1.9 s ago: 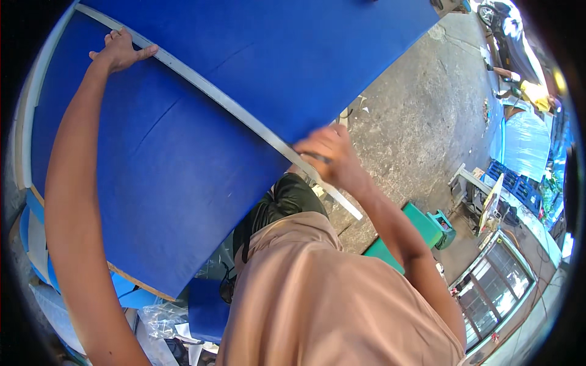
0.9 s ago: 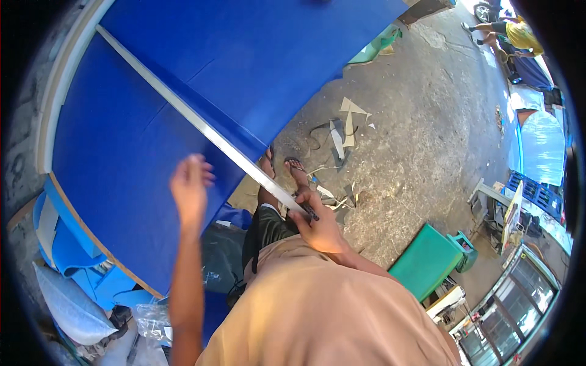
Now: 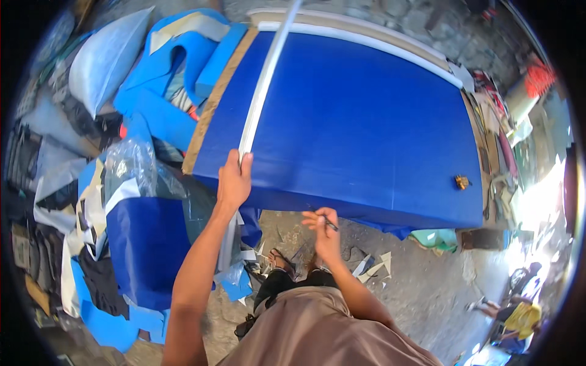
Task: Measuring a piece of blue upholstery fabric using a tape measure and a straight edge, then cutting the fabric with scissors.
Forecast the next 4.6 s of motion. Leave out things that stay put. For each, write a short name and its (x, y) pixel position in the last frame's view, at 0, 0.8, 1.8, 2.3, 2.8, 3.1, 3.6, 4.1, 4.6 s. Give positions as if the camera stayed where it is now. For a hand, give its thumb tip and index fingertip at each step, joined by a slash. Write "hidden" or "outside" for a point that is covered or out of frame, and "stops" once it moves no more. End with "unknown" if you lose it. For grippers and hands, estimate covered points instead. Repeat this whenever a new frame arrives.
L-shaped metal straight edge: (260, 96) (255, 111) (253, 108) (252, 109) (253, 116) (249, 115) (243, 129) (244, 136) (244, 136)
black pen: (330, 223) (309, 134) (258, 95) (258, 95) (260, 96) (259, 94) (261, 88) stops
left hand: (251, 157)/(245, 166) (232, 210)/(225, 213) (232, 194)/(222, 201) (234, 193)/(222, 200) unknown
right hand: (321, 216)/(318, 215) (304, 132)/(302, 131) (251, 102)/(257, 93) (251, 102)/(257, 93) (253, 102)/(260, 93) (252, 101)/(259, 91) (252, 96)/(260, 87) stops

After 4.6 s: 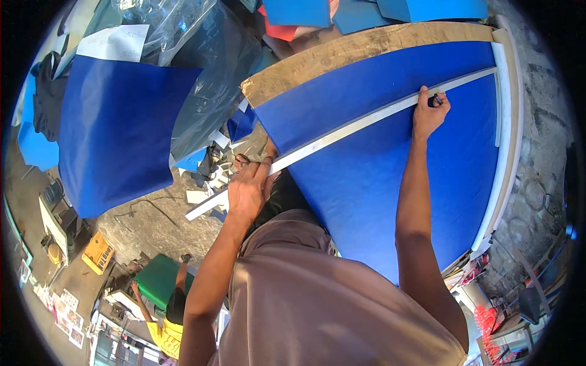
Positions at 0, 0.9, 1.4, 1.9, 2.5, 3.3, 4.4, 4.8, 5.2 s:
L-shaped metal straight edge: (363, 123) (395, 106) (397, 105) (390, 107) (372, 117) (396, 106) (390, 111) (409, 100) (402, 103)
black pen: (436, 100) (427, 98) (428, 100) (439, 106) (312, 127) (360, 103) (351, 106) (386, 102) (460, 77)
left hand: (274, 173)/(270, 160) (328, 180)/(330, 152) (318, 182)/(322, 155) (320, 178)/(326, 154) (332, 187)/(333, 158) (334, 183)/(333, 152) (332, 174)/(330, 143) (331, 173)/(329, 142) (326, 173)/(327, 143)
right hand: (423, 88)/(436, 96) (416, 90)/(434, 95) (413, 92)/(430, 98) (434, 96)/(447, 101) (304, 141)/(303, 141) (351, 112)/(355, 116) (344, 119)/(347, 118) (380, 109)/(383, 107) (451, 79)/(452, 80)

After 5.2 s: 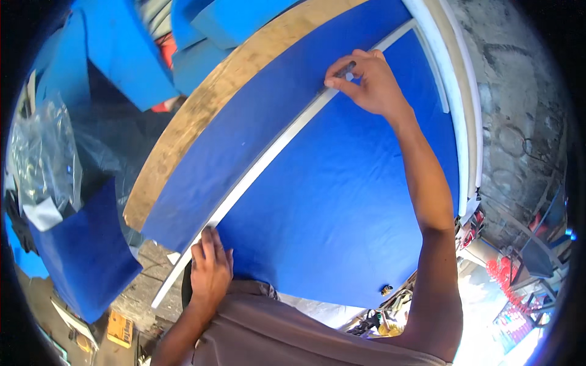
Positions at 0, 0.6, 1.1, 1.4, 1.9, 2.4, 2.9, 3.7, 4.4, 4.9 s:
L-shaped metal straight edge: (287, 135) (304, 126) (314, 115) (324, 106) (310, 121) (311, 118) (319, 115) (320, 114) (287, 113) (256, 144)
black pen: (342, 71) (375, 31) (231, 176) (273, 141) (365, 54) (401, 21) (417, 9) (421, 7) (321, 245) (272, 324)
left hand: (227, 252)/(212, 230) (223, 259)/(210, 234) (222, 261)/(209, 236) (223, 261)/(209, 237) (222, 263)/(209, 238) (218, 262)/(205, 241) (214, 261)/(196, 244) (216, 263)/(199, 245) (203, 237)/(195, 221) (193, 204)/(187, 195)
right hand: (329, 82)/(333, 82) (365, 39)/(368, 40) (250, 158)/(255, 155) (274, 139)/(281, 134) (353, 62)/(356, 64) (390, 25)/(392, 25) (407, 12)/(409, 13) (413, 11)/(417, 12) (310, 233)/(316, 237) (268, 324)/(267, 319)

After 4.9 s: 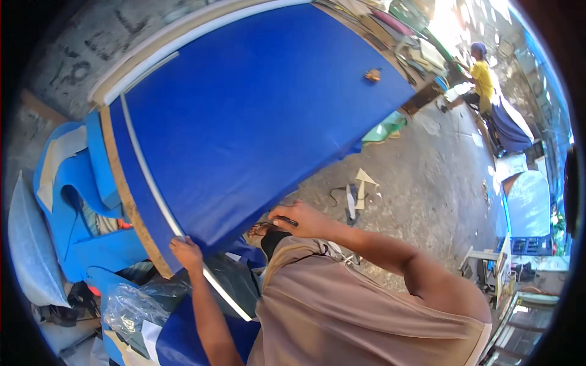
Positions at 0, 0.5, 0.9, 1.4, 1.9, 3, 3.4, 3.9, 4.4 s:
L-shaped metal straight edge: (154, 190) (140, 192) (169, 140) (227, 95) (256, 77) (332, 122) (355, 108) stops
black pen: (286, 220) (365, 206) (390, 93) (358, 58) (361, 49) (406, 104) (422, 103) (427, 106) (427, 108)
yellow and black tape measure: (372, 75) (372, 75) (372, 75) (341, 69) (339, 50) (330, 56) stops
left hand: (186, 239)/(178, 239) (163, 234)/(163, 249) (216, 238)/(218, 251) (297, 193)/(302, 205) (267, 194)/(261, 204) (269, 171)/(263, 166) (272, 171)/(268, 165) (277, 166)/(273, 160) (276, 166)/(271, 159)
right hand: (277, 224)/(273, 222) (357, 200)/(352, 196) (379, 97)/(383, 91) (340, 70)/(349, 64) (350, 46)/(358, 47) (399, 99)/(405, 98) (417, 105)/(419, 101) (423, 106)/(423, 104) (422, 108)/(423, 105)

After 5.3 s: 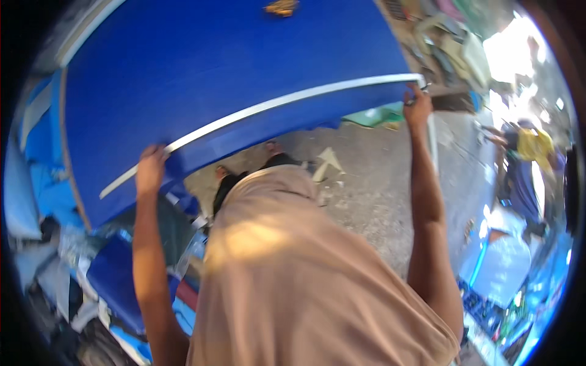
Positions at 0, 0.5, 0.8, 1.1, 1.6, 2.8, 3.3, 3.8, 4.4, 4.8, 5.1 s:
L-shaped metal straight edge: (266, 106) (236, 113) (233, 112) (231, 113) (231, 121) (270, 106) (270, 107) (269, 109) (271, 106) (272, 106) (254, 113)
black pen: (418, 94) (371, 81) (371, 80) (372, 78) (373, 81) (362, 84) stops
left hand: (165, 157)/(164, 149) (165, 151)/(166, 145) (164, 149)/(165, 141) (147, 157)/(148, 147) (151, 168)/(150, 160) (147, 172)/(145, 162) unknown
right hand: (408, 97)/(408, 86) (361, 86)/(357, 75) (363, 86)/(358, 76) (364, 84)/(359, 74) (365, 88)/(359, 77) (348, 92)/(349, 81) (350, 92)/(349, 81) unknown

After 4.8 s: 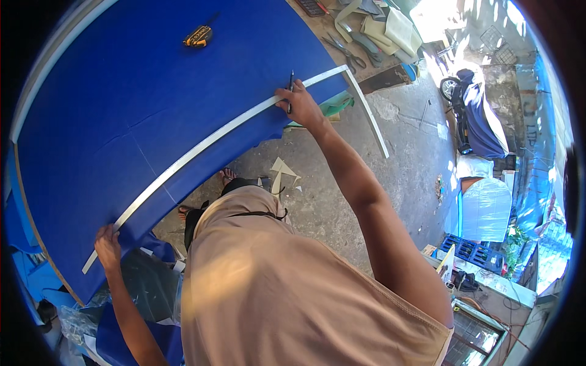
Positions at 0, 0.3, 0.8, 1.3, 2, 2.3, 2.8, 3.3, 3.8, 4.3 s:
L-shaped metal straight edge: (211, 139) (196, 150) (178, 166) (174, 168) (140, 200) (140, 202) (141, 201) (148, 194) (174, 172) (167, 178)
black pen: (290, 91) (293, 88) (296, 87) (298, 89) (145, 273) (103, 279) (99, 273) (127, 237) (166, 201) (124, 243)
left hand: (114, 235)/(111, 226) (119, 231)/(117, 226) (119, 229)/(117, 225) (121, 228)/(117, 220) (121, 219)/(121, 217) (125, 209)/(126, 203) (129, 204)/(130, 205) (121, 218)/(118, 215) (118, 226)/(117, 221) (119, 226)/(117, 221)
right hand: (283, 103)/(278, 93) (284, 101)/(279, 92) (287, 98)/(281, 88) (292, 100)/(284, 86) (144, 272)/(137, 272) (104, 282)/(97, 279) (99, 275)/(93, 272) (127, 241)/(121, 236) (160, 207)/(155, 198) (125, 246)/(121, 241)

